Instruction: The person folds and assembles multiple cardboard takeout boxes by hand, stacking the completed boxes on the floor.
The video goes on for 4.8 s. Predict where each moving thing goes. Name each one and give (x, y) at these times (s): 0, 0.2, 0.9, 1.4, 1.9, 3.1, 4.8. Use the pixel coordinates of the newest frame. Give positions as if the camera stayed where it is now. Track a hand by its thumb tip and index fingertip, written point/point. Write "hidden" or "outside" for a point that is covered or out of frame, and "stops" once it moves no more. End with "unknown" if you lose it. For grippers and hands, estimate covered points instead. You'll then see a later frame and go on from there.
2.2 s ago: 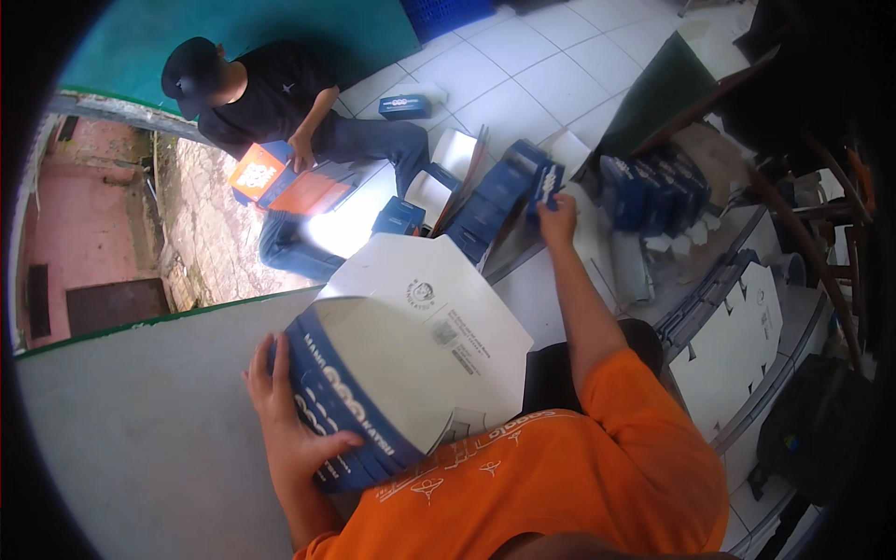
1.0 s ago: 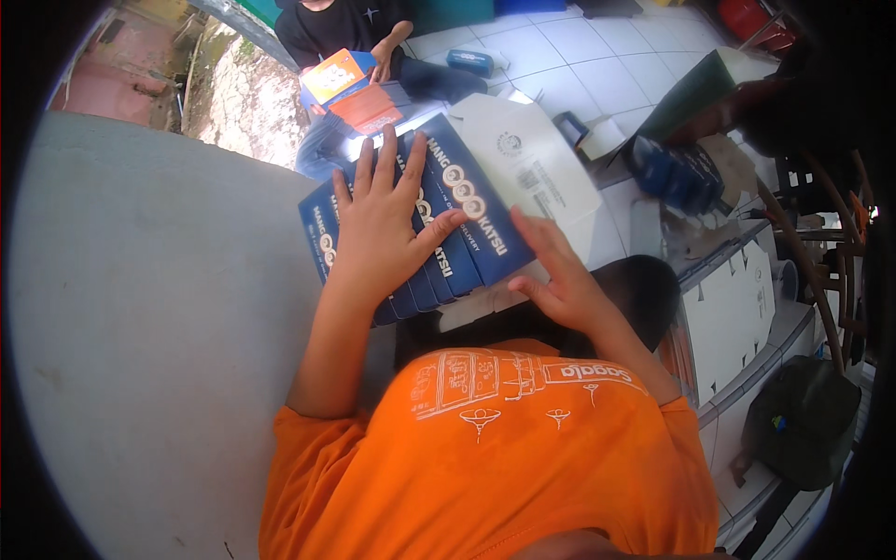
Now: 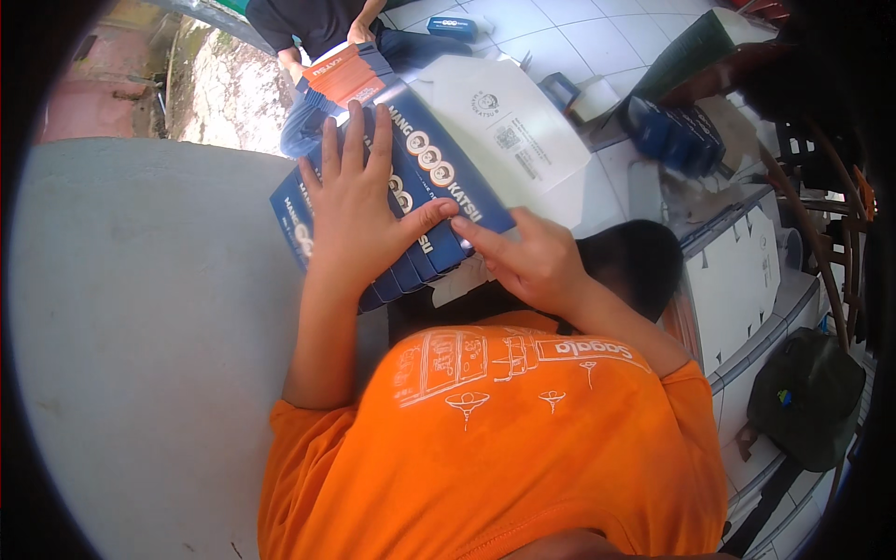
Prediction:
blue takeout box: (469, 154) (472, 156) (471, 155) (465, 158) (461, 158) (452, 175) hidden
right hand: (484, 251)/(460, 219) (482, 255)/(459, 221) (478, 259)/(461, 222) (476, 266)/(457, 229) (507, 232)/(499, 222) (505, 82)/(488, 70) (681, 139)/(712, 138)

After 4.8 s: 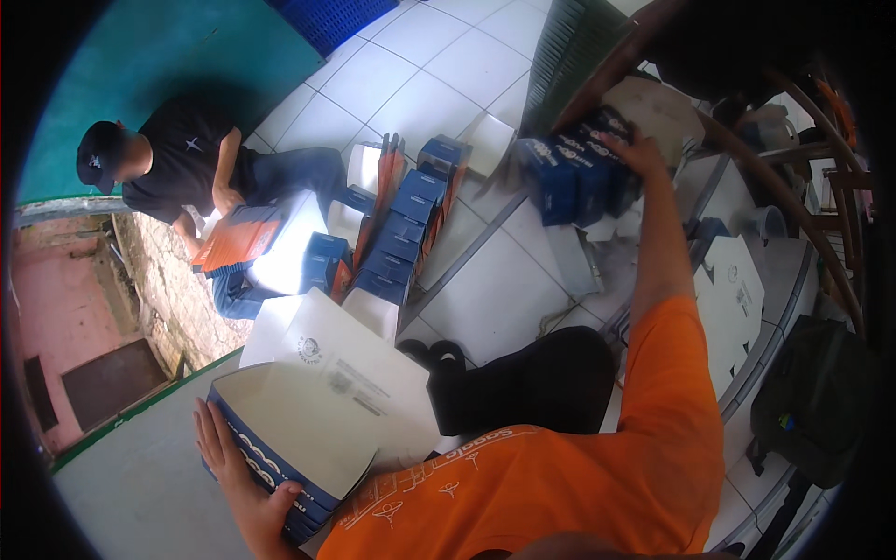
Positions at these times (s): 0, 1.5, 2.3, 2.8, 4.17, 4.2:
short stack of blue takeout boxes: (577, 171) (524, 254) (521, 233) (545, 222) (470, 264) (470, 264)
right hand: (599, 149)/(637, 123) (553, 265)/(565, 223) (470, 266)/(491, 235) (509, 246)/(551, 202) (496, 256)/(512, 246) (500, 262)/(513, 254)

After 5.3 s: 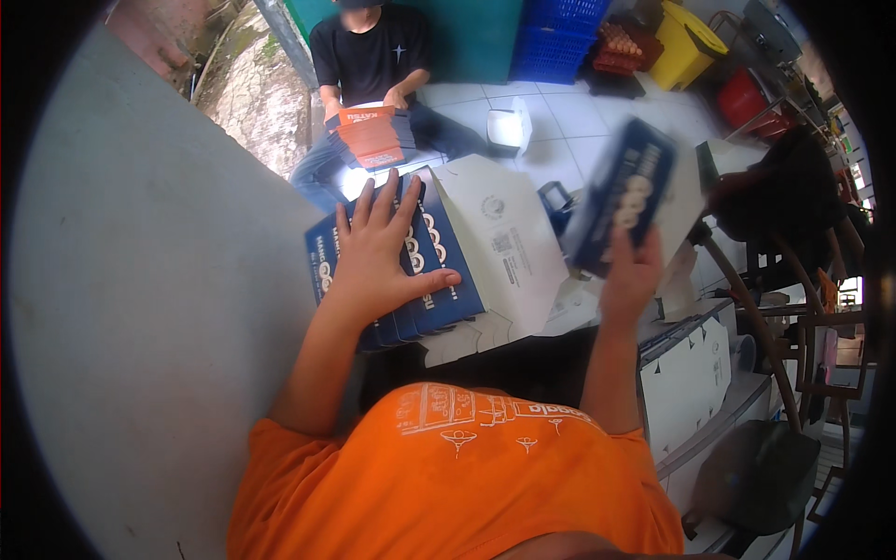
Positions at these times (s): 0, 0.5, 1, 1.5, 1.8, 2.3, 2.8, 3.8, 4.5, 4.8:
stack of nested blue takeout boxes: (381, 273) (405, 274) (403, 276) (395, 281) (391, 277) (391, 276) (390, 275) (391, 270) (414, 265) (416, 267)
blue takeout box: (633, 199) (517, 252) (511, 240) (507, 245) (504, 235) (495, 238) (488, 246) (482, 255) stops
blue takeout box: hidden hidden hidden hidden hidden hidden hidden (588, 270) (536, 256) (539, 254)
left hand: (459, 282)/(417, 182) (482, 310)/(452, 195) (478, 303)/(452, 195) (467, 295)/(445, 193) (464, 296)/(438, 188) unknown
right hand: (616, 228)/(619, 212) (517, 276)/(508, 250) (509, 266)/(501, 232) (523, 322)/(517, 295) (503, 320)/(505, 287) (514, 319)/(522, 274) (496, 334)/(497, 315) (573, 268)/(573, 271) (541, 277)/(527, 254) (545, 274)/(532, 257)

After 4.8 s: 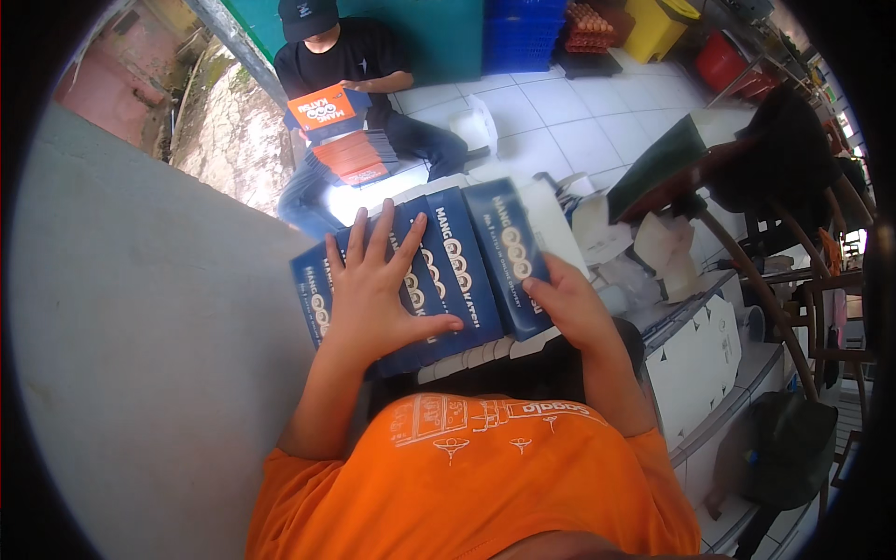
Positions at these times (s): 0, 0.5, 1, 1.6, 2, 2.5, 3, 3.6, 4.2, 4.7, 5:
stack of nested blue takeout boxes: (395, 287) (395, 282) (394, 284) (393, 286) (382, 283) (367, 275) (364, 276) (375, 273) stops
blue takeout box: (459, 263) (462, 261) (455, 260) (447, 260) (440, 254) hidden hidden hidden hidden hidden hidden
blue takeout box: (518, 255) (522, 259) (513, 263) (503, 241) (489, 240) (472, 238) (464, 249) (466, 267) (458, 264) (448, 258) (458, 257)
pair of nested blue takeout boxes: hidden hidden hidden hidden hidden hidden hidden hidden (514, 245) (559, 241) (581, 226)
right hand: (526, 275)/(512, 258) (501, 206)/(500, 163) (470, 205)/(465, 183) (511, 331)/(507, 286) (490, 321)/(487, 281) (472, 315)/(474, 285) (457, 336)/(452, 300) (463, 194)/(452, 164) (511, 254)/(520, 268) (550, 252)/(552, 250) (590, 264)/(587, 244)

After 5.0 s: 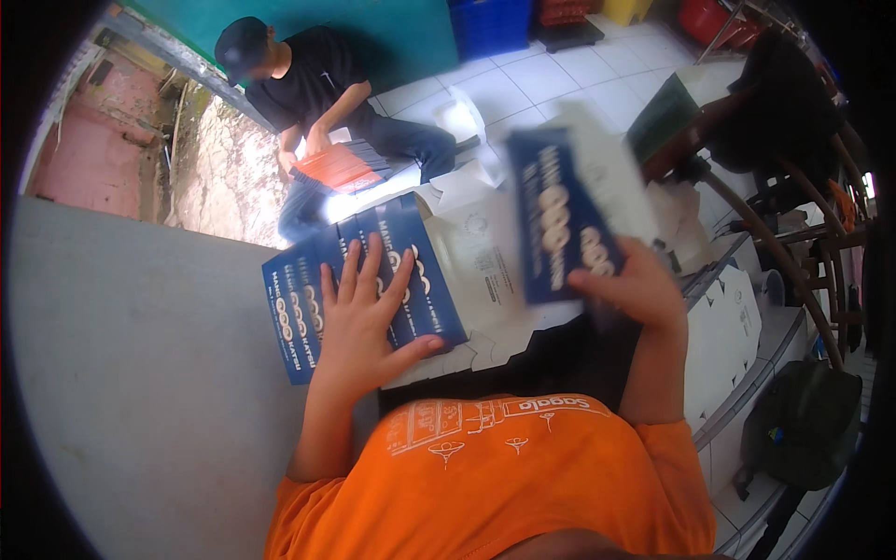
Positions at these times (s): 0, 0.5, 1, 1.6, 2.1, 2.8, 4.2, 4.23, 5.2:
pair of nested blue takeout boxes: (571, 217) (495, 253) (497, 259) (509, 251) (487, 243) (478, 240) (463, 244) stops
left hand: (442, 341)/(404, 253) (447, 336)/(420, 248) (466, 338)/(434, 244) (476, 348)/(453, 250) (461, 332)/(428, 235) (468, 334)/(425, 238) (456, 336)/(414, 238) (456, 338)/(414, 237) unknown
right hand: (584, 258)/(581, 235) (508, 286)/(506, 256) (509, 290)/(510, 257) (533, 229)/(525, 210) (568, 236)/(546, 188) (503, 302)/(514, 252) (480, 329)/(492, 265) (478, 329)/(490, 266) (478, 327)/(479, 293)

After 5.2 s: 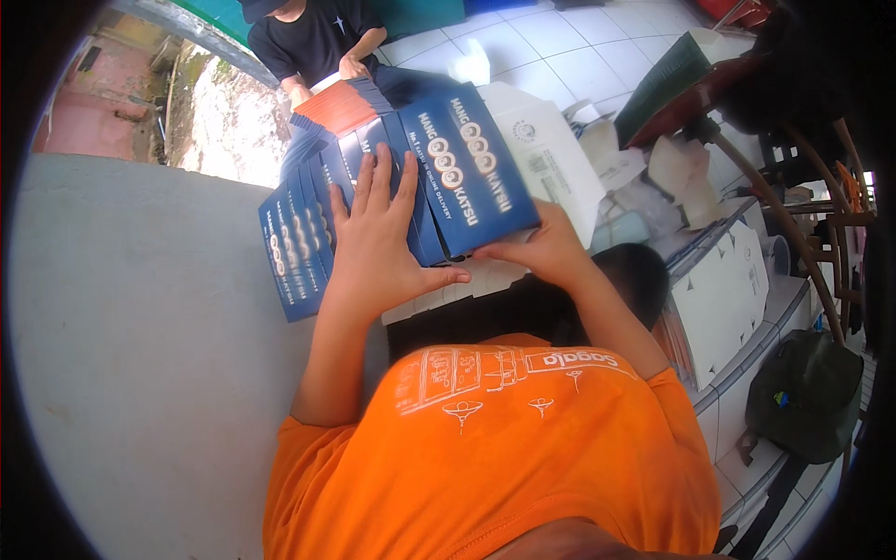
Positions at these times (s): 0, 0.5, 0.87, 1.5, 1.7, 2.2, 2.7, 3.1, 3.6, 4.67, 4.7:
pair of nested blue takeout boxes: (472, 165) (466, 169) (464, 166) (455, 170) (455, 172) (441, 171) (448, 176) (472, 153) (463, 145) (460, 166) (460, 166)
right hand: (483, 255)/(484, 221) (473, 256)/(475, 218) (472, 252)/(472, 222) (480, 258)/(477, 222) (484, 256)/(495, 241) (484, 255)/(489, 239) (469, 264)/(470, 246) (508, 164)/(507, 110) (497, 223)/(485, 190) (480, 253)/(474, 228) (479, 252)/(474, 228)

